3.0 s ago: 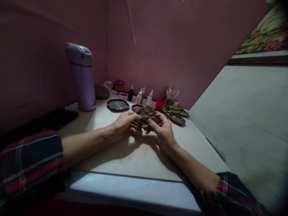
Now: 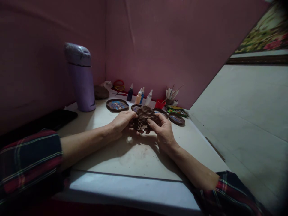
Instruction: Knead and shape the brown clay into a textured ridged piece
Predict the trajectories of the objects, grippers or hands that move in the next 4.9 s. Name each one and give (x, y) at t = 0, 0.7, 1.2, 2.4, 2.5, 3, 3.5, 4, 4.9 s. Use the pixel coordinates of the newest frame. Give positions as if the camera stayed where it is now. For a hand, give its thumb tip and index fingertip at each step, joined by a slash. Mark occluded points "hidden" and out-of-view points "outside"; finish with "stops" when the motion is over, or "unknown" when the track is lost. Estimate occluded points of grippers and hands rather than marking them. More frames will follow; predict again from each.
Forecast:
left hand: (140, 118)/(140, 118) (141, 119)/(142, 118) (144, 117)/(145, 120) (145, 120)/(145, 120) (145, 118)/(145, 119) (145, 124)/(144, 121) (144, 122)/(144, 120) (146, 128)/(144, 124) (144, 115)/(144, 120)

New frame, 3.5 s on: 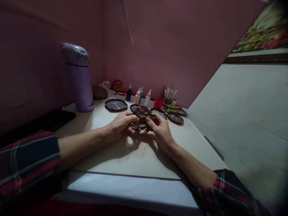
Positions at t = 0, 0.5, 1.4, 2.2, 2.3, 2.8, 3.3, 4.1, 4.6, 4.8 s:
left hand: (142, 122)/(143, 120) (145, 127)/(143, 124) (142, 114)/(142, 120) (138, 111)/(143, 117) (137, 109)/(143, 116) (139, 116)/(140, 118) (138, 110)/(143, 115) (137, 112)/(140, 116) (139, 115)/(138, 118) (139, 116)/(139, 117)

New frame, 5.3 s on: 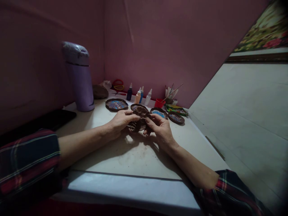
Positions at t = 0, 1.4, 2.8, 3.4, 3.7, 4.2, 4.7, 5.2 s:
left hand: (142, 118)/(141, 117) (145, 123)/(144, 119) (143, 126)/(144, 119) (141, 114)/(142, 113) stops

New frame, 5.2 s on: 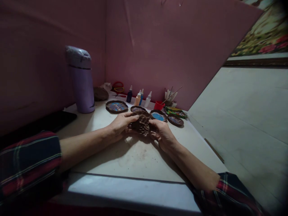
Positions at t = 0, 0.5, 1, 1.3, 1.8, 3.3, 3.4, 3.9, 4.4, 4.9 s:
left hand: (141, 118)/(144, 115) (142, 118)/(144, 116) (141, 118)/(144, 116) (142, 119)/(145, 117) (141, 119)/(144, 118) (141, 120)/(146, 118) (141, 119)/(145, 117) (142, 120)/(145, 119) stops
right hand: (149, 121)/(148, 124) (146, 121)/(149, 124) (149, 119)/(148, 123) (146, 121)/(149, 124) (148, 121)/(149, 124) (150, 120)/(151, 123) (151, 118)/(150, 122) (148, 120)/(151, 124) (151, 116)/(150, 122) (149, 121)/(152, 125)

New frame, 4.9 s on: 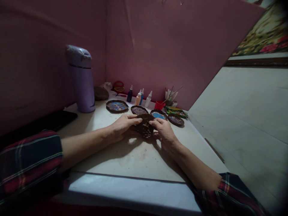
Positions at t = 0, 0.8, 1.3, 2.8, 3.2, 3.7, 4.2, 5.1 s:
brown clay piece: (145, 126) (145, 126) (144, 128) (143, 127) (143, 126) (142, 128) (141, 128) (139, 128)
left hand: (144, 121)/(147, 120) (144, 121)/(148, 120) (144, 120)/(144, 121) (140, 121)/(139, 121) (139, 117)/(141, 120) (141, 122)/(141, 121) (144, 120)/(142, 121) (144, 121)/(145, 120)
right hand: (149, 121)/(152, 125) (148, 120)/(151, 124) (149, 118)/(148, 120) (148, 120)/(148, 121) (149, 119)/(149, 121) (148, 120)/(147, 122) stops

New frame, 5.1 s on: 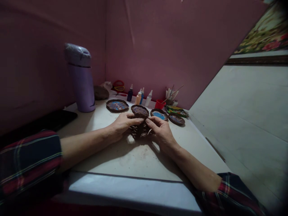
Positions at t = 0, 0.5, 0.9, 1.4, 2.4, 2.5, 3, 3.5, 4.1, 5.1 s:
left hand: (145, 121)/(145, 119) (143, 117)/(144, 119) (144, 121)/(145, 118) (142, 115)/(144, 118) (141, 112)/(143, 118) (141, 113)/(143, 118) (141, 117)/(140, 119) (139, 112)/(143, 116) (139, 118)/(139, 118) (141, 118)/(139, 120)

